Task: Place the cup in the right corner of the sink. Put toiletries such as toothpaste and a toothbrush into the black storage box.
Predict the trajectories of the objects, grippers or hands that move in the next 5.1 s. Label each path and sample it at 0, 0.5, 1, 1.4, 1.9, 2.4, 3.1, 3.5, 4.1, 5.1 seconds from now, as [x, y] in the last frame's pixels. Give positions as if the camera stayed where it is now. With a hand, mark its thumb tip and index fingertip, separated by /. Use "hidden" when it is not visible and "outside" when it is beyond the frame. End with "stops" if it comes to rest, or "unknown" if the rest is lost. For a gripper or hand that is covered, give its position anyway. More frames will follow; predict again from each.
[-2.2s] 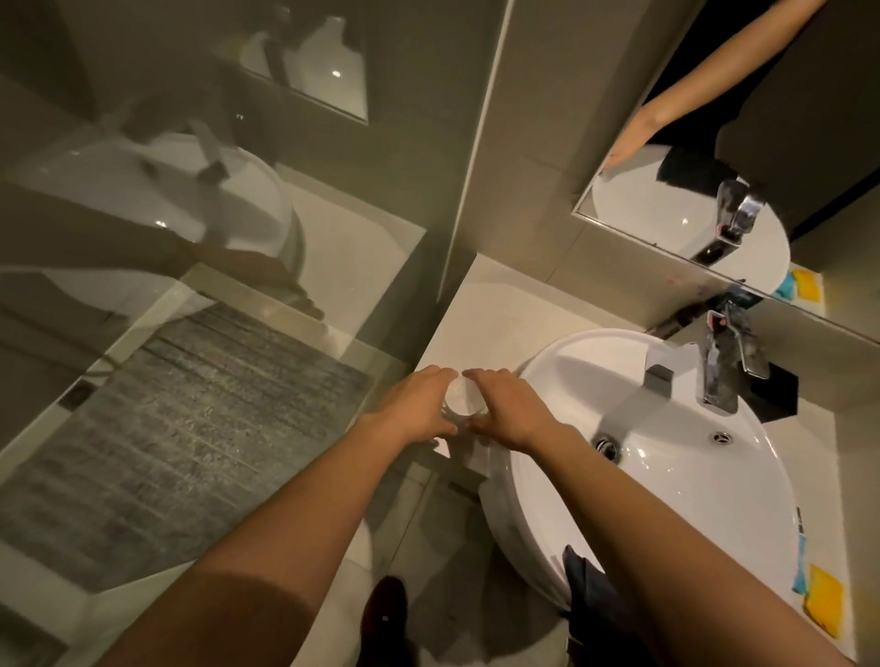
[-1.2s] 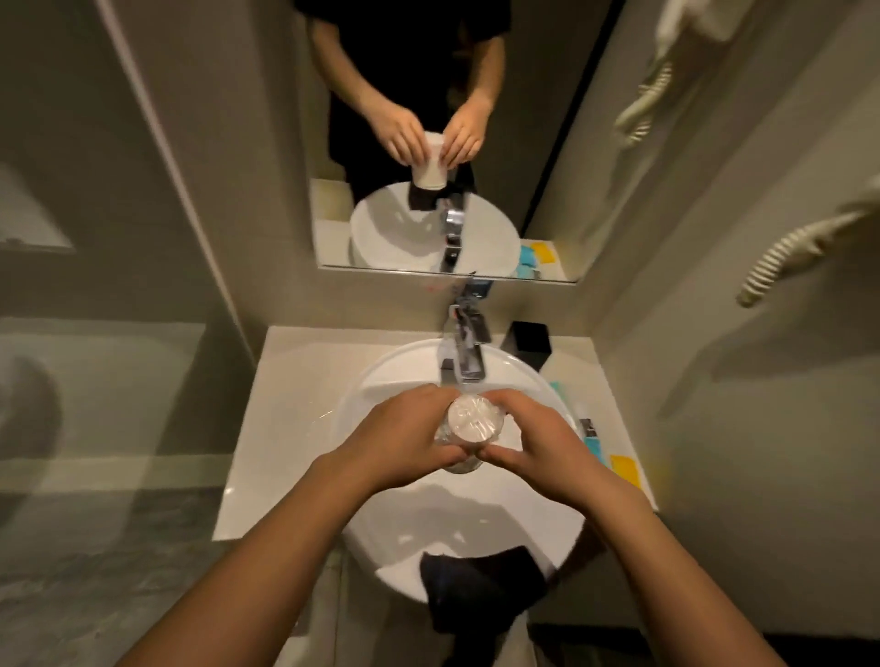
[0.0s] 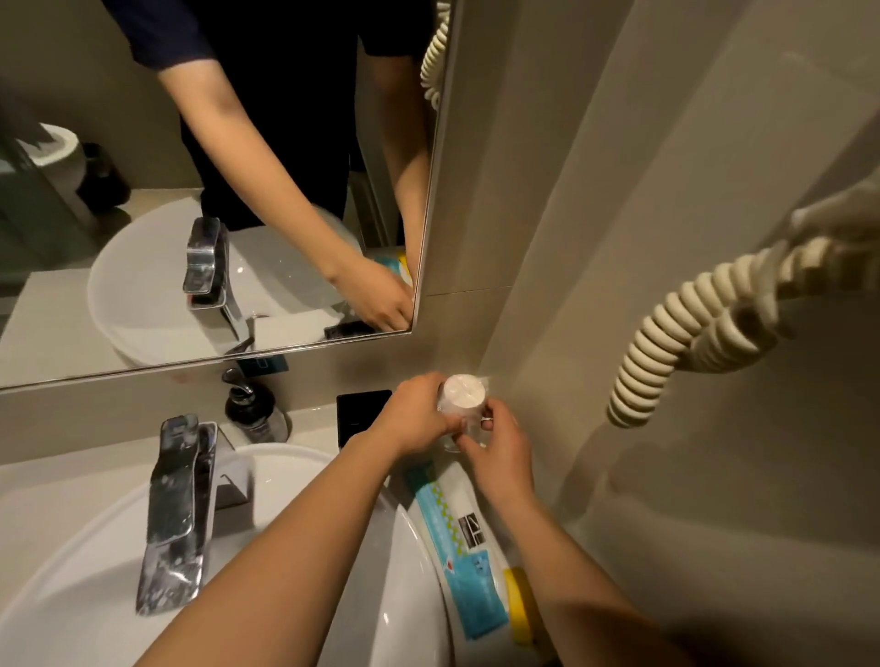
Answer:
long blue toothbrush packet: [440, 529] [440, 529] [440, 529] [445, 545] [442, 536] [395, 348] [347, 387] stops
long white packet with black logo: [469, 527] [469, 527] [469, 527] [469, 527] [469, 527] [469, 527] [469, 527] [469, 527] [460, 516] [452, 439]
left hand: [466, 424]/[452, 396] [467, 417]/[447, 395] [445, 408]/[428, 374] [348, 485]/[307, 468] [347, 474]/[277, 456] stops
right hand: [457, 435]/[474, 404] [455, 423]/[471, 400] [463, 442]/[483, 420] [438, 520]/[452, 513] [443, 509]/[452, 525] [406, 358]/[405, 353] [360, 388]/[363, 385] [463, 466]/[472, 462] [476, 512]/[476, 523] [461, 434]/[457, 435]

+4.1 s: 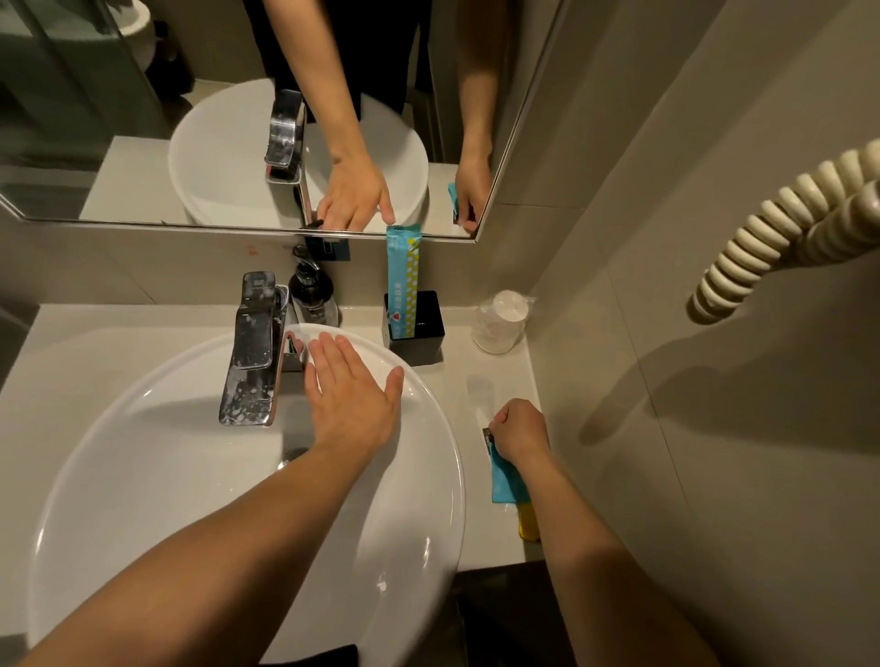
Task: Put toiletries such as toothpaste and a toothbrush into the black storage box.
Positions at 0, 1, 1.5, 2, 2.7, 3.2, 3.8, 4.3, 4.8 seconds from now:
long white packet with black logo: [487, 426] [500, 346] [437, 268] [427, 287] [428, 279] stops
small blue sachet: [507, 476] [507, 476] [507, 476] [507, 476] [470, 414] [450, 313] [414, 304] [407, 321] [396, 326]
right hand: [502, 426]/[501, 434] [509, 344]/[504, 344] [445, 263]/[442, 266] [434, 290]/[434, 287] [468, 422]/[479, 415] [478, 332]/[464, 325] [450, 297]/[439, 297] [441, 315]/[420, 310] [409, 318]/[405, 312]

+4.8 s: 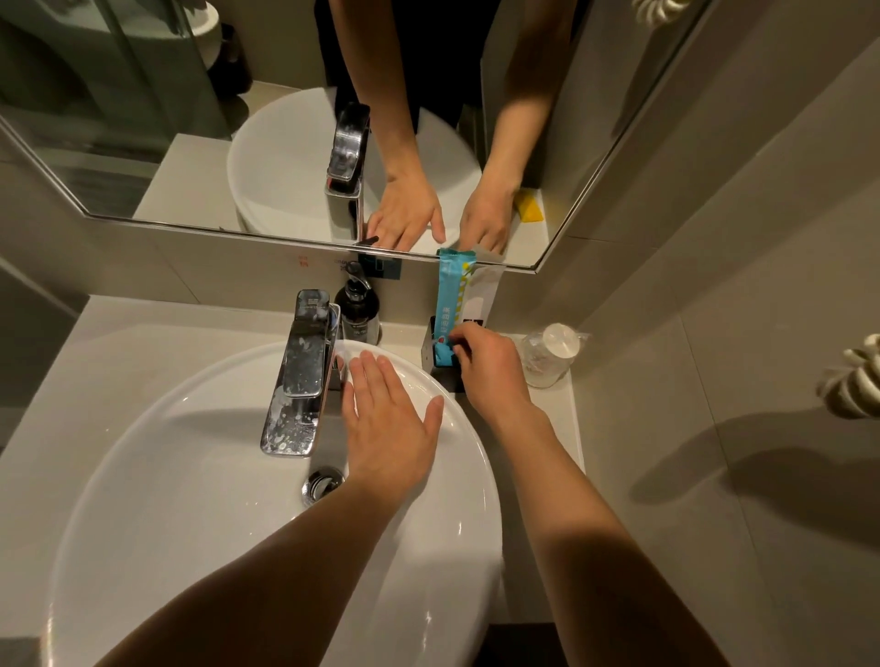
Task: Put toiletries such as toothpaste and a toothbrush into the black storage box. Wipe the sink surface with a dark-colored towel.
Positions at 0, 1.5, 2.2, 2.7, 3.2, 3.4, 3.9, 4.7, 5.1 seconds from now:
small yellow sachet: hidden [524, 355] [460, 358] stops
dark navy towel: outside outside outside outside outside outside outside [95, 393] [141, 348]
left hand: [433, 394]/[377, 355] [434, 399]/[376, 360] [433, 396]/[377, 358] [434, 396]/[377, 355] [284, 652]/[282, 589] outside outside outside [62, 291]/[49, 282]
right hand: [456, 345]/[452, 338] [554, 356]/[539, 357] [480, 348]/[477, 354] [486, 366]/[478, 374] outside/[360, 640] outside outside [102, 354]/[93, 355] [154, 318]/[189, 308]

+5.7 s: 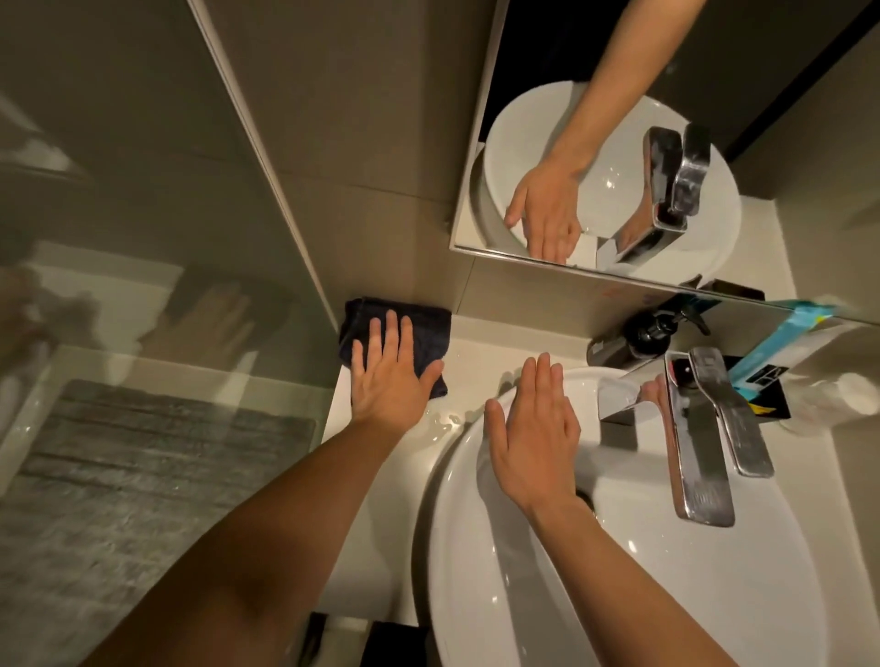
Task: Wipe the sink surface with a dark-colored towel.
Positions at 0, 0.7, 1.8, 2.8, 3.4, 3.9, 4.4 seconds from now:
dark navy towel: [396, 344] [380, 392] [294, 564] [456, 354] [406, 421] [383, 517] outside
left hand: [437, 356]/[401, 318] [394, 428]/[388, 387] [231, 598]/[278, 572] [461, 398]/[476, 364] [419, 485]/[426, 434] [411, 609]/[408, 536] outside
right hand: [499, 399]/[536, 360] [497, 410]/[539, 366] [416, 520]/[479, 461] [420, 511]/[485, 451] [421, 519]/[473, 463] [429, 548]/[462, 489] [434, 553]/[465, 495]

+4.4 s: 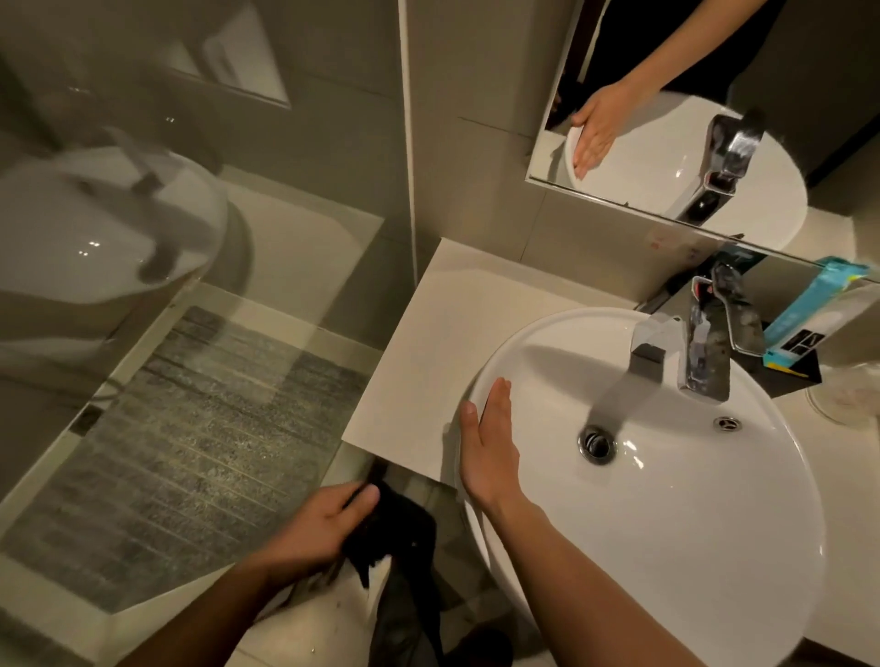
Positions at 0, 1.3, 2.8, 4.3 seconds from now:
dark navy towel: [389, 529] [511, 304] [572, 578] [615, 666]
left hand: [379, 483]/[395, 500] [527, 324]/[536, 313] [476, 492]/[570, 504] outside/[581, 576]
right hand: [471, 404]/[502, 379] [482, 402]/[508, 379] [652, 535]/[569, 547] outside/[681, 624]

